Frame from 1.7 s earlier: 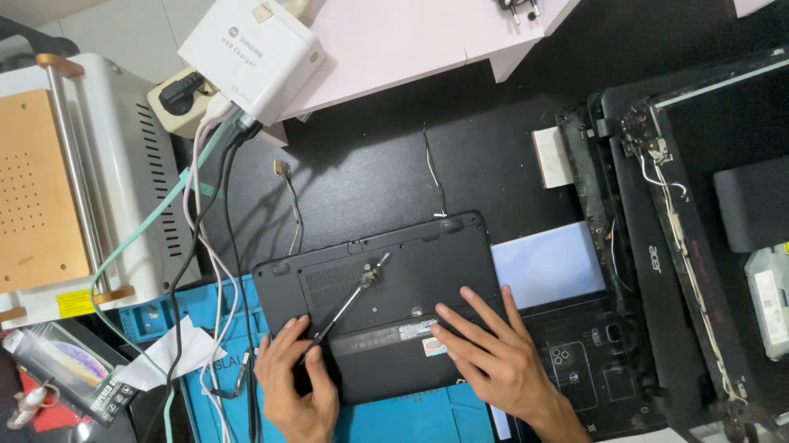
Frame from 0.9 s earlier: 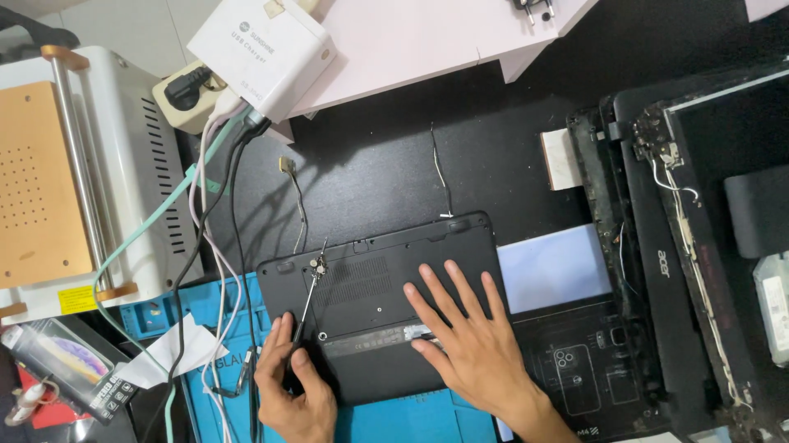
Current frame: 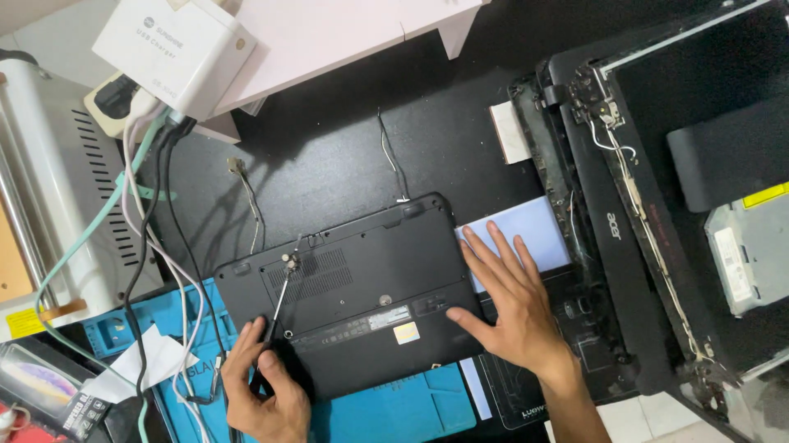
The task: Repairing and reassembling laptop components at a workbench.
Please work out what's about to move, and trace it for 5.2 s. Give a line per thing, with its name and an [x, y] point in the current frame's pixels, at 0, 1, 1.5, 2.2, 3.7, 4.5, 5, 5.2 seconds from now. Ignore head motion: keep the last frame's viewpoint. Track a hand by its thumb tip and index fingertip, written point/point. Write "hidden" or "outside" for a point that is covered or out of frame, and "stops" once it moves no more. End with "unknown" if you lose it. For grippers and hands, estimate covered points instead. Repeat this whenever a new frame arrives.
black-handled screwdriver with magnet: [276, 314] [400, 412] hidden hidden hidden hidden hidden hidden
left hand: [264, 346]/[256, 341] [372, 441]/[360, 427] outside [461, 435]/[453, 405] [474, 436]/[455, 424] outside outside outside
right hand: [453, 305]/[466, 245] [463, 315]/[468, 260] [461, 327]/[451, 286] [460, 327]/[450, 286] [501, 294]/[461, 278] [501, 293]/[463, 280] [498, 292]/[468, 277] [499, 293]/[470, 276]

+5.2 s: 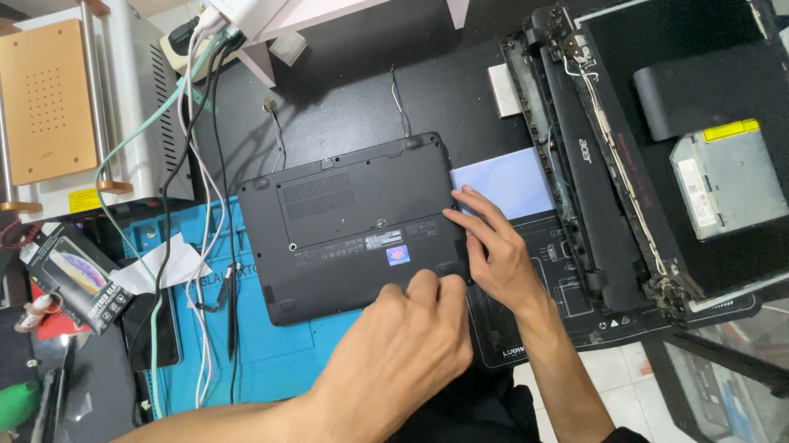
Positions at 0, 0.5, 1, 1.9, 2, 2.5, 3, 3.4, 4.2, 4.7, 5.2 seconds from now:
black-handled screwdriver with magnet: hidden hidden hidden hidden hidden hidden hidden hidden [340, 283] [255, 294] [279, 302]
left hand: [420, 326]/[402, 329] [430, 327]/[413, 325] [425, 323]/[412, 323] [418, 331]/[397, 330] [435, 331]/[415, 328] [415, 327]/[397, 326] [414, 324]/[403, 311] [398, 341]/[399, 324] [362, 325]/[364, 298] [307, 319]/[286, 315] [300, 323]/[290, 315]
right hand: [474, 234]/[448, 212] [472, 233]/[448, 211] [473, 232]/[449, 212] [470, 232]/[448, 212] [470, 232]/[448, 212] [472, 233]/[448, 212] [469, 233]/[449, 216] [456, 243]/[441, 230] [441, 302]/[431, 281] [414, 305]/[413, 289] [402, 301]/[400, 288]

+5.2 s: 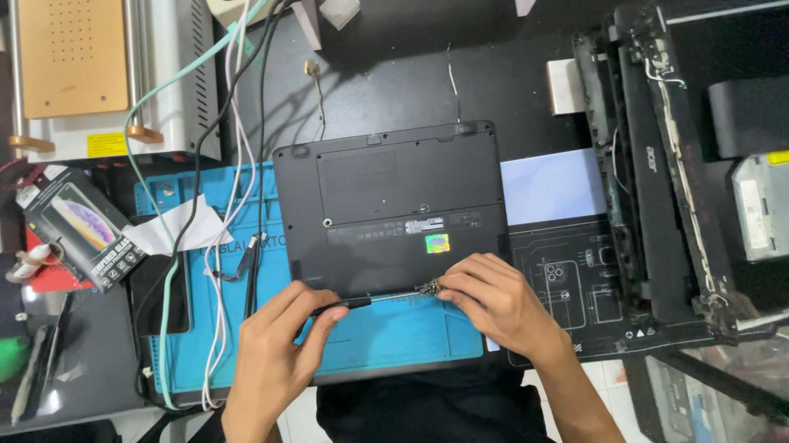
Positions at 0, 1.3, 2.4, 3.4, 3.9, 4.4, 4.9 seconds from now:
black-handled screwdriver with magnet: [376, 298] [270, 257] stops
black tweezers: [253, 281] [253, 281] [253, 281] [238, 271] [386, 173] [431, 117] [433, 94]
left hand: [342, 310]/[331, 300] [279, 298]/[270, 321] [235, 300]/[218, 291] [239, 294]/[230, 283] [362, 176]/[355, 170] [433, 105]/[430, 103] [439, 68]/[423, 87]
right hand: [443, 295]/[442, 282] [478, 154]/[480, 130] [429, 154]/[433, 116] [440, 148]/[438, 123] [485, 127]/[468, 107] [456, 151]/[459, 140] [499, 124]/[480, 110]

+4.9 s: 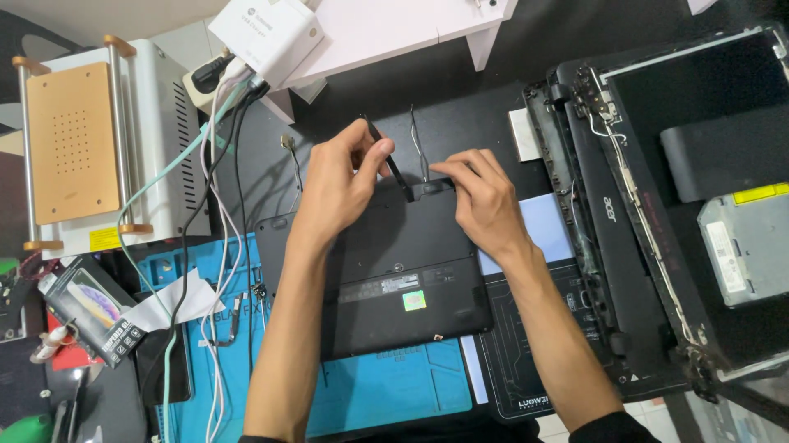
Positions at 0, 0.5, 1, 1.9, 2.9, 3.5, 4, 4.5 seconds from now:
black-handled screwdriver with magnet: [259, 302] [259, 302] [259, 302] [259, 302] [230, 349] [323, 329] [362, 296] [377, 291]
black tweezers: [390, 160] [388, 156] [392, 163] [187, 339] [214, 348] stops
left hand: [387, 141]/[378, 156] [384, 132]/[382, 152] [390, 143]/[390, 163] [178, 364]/[175, 351] [249, 377]/[241, 380] [296, 358]/[289, 343] [318, 336]/[333, 312] [358, 307]/[379, 276]
right hand: [457, 178]/[436, 168] [468, 174]/[446, 170] [460, 182]/[452, 190] [431, 186]/[452, 189] [432, 183]/[453, 196] stops

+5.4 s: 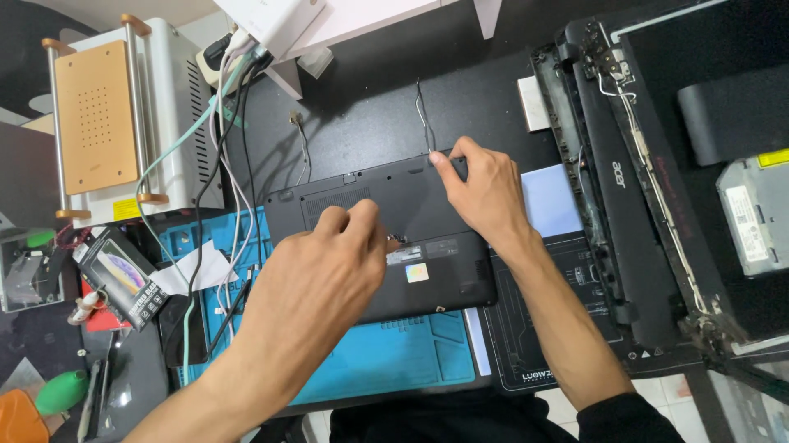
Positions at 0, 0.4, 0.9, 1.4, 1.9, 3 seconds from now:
black-handled screwdriver with magnet: [391, 244] [402, 243] hidden hidden hidden [327, 226]
left hand: [349, 266]/[355, 235] [343, 271]/[363, 236] [364, 264]/[380, 239] [362, 263]/[373, 240] [346, 270]/[372, 229] [288, 238]/[280, 226]
right hand: [434, 157]/[455, 165] [434, 158]/[455, 166] [435, 157]/[456, 167] [435, 157]/[456, 165] [434, 158]/[454, 166] [433, 181]/[431, 155]

